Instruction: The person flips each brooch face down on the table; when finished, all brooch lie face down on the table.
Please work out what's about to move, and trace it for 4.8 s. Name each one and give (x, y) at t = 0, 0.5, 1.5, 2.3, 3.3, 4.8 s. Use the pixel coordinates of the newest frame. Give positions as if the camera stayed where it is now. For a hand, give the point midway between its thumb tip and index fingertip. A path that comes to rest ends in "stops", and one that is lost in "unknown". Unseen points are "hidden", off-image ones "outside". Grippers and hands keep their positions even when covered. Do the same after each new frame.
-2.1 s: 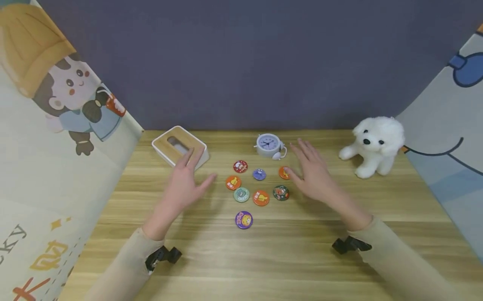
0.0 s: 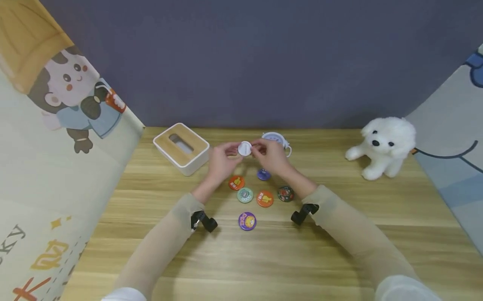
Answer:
dark red brooch: (244, 149) (246, 157) (248, 163) stops
small blue brooch: (263, 175) (263, 175) hidden (267, 172) (267, 156) (269, 163)
left hand: (245, 149) (246, 160) (249, 164) (263, 176) (268, 157) (270, 165)
right hand: (252, 146) (252, 158) (256, 162) (268, 172) (275, 154) (274, 166)

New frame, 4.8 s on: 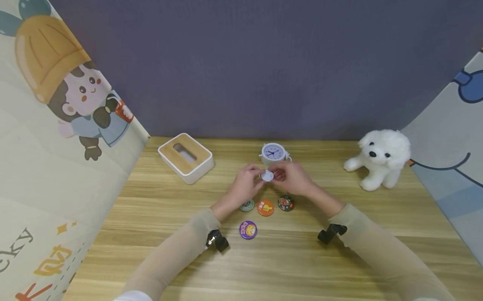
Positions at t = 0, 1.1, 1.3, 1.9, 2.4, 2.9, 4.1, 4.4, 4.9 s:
orange brooch: (290, 183) (290, 183) (290, 183) (292, 185) (292, 181) (288, 173) (289, 178) (290, 182) (290, 185)
left hand: (268, 177) (276, 180) (286, 179) (292, 187) (294, 180) (287, 170) (289, 179) (291, 185) (290, 188)
right hand: (271, 178) (287, 177) (298, 177) (301, 185) (298, 184) (298, 173) (293, 180) (296, 185) (295, 188)

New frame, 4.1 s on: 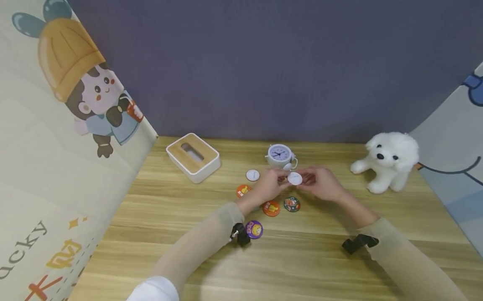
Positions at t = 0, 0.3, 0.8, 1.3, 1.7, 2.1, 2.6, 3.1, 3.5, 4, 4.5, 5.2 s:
dark green patterned brooch: (291, 204) (291, 204) (291, 204) (291, 204) (291, 204) (291, 204) (290, 192) (292, 184) (294, 184) (293, 187) (291, 192) (292, 199)
left hand: (295, 180) (297, 185) (296, 189) (293, 193) (292, 205) (293, 206) (291, 192) (291, 183) (293, 185) (293, 188) (292, 195) (293, 204)
right hand: (300, 181) (302, 186) (301, 189) (303, 195) (299, 206) (295, 206) (297, 197) (299, 189) (302, 187) (300, 186) (299, 195) (297, 202)

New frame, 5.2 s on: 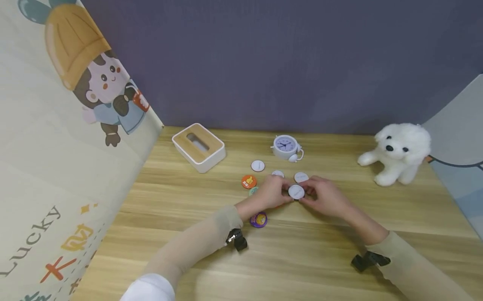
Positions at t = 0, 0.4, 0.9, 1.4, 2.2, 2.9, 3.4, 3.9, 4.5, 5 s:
orange brooch: (277, 200) (277, 200) (277, 200) (275, 199) (278, 186) (278, 176) (280, 177) (280, 179) (278, 189) (278, 194)
left hand: (298, 196) (299, 198) (284, 192) (275, 199) (278, 186) (281, 174) (282, 178) (281, 182) (281, 191) (281, 197)
right hand: (302, 194) (303, 197) (299, 194) (281, 201) (283, 191) (287, 182) (287, 177) (286, 182) (284, 192) (282, 196)

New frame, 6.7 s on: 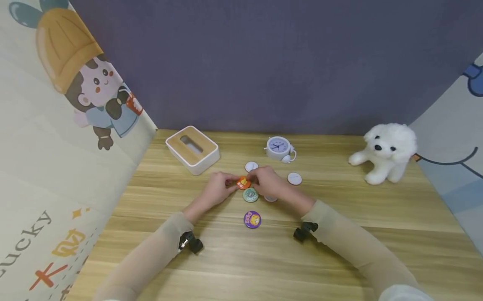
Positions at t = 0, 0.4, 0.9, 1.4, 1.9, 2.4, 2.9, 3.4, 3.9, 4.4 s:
orange brooch: (243, 182) (243, 175) (244, 166) (243, 164) (244, 170) (244, 176) (243, 179) (242, 179) stops
left hand: (242, 183) (241, 174) (240, 165) (242, 167) (243, 172) (243, 179) (243, 183) (240, 181) (248, 194) (251, 197)
right hand: (252, 183) (252, 178) (251, 170) (251, 165) (249, 171) (247, 179) (248, 184) (250, 182) (260, 192) (258, 195)

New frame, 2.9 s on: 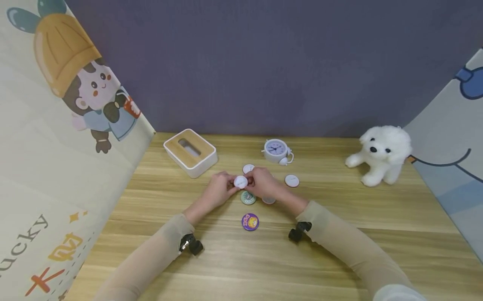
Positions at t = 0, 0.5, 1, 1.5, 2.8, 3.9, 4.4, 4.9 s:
mint green brooch: (248, 197) (248, 197) (248, 197) (249, 196) (248, 176) (253, 186) stops
left hand: (241, 185) (238, 183) (245, 196) (248, 199) (246, 178) (253, 190) (252, 193) (248, 221)
right hand: (245, 186) (248, 184) (257, 194) (255, 197) (256, 178) (258, 187) (258, 191) (260, 220)

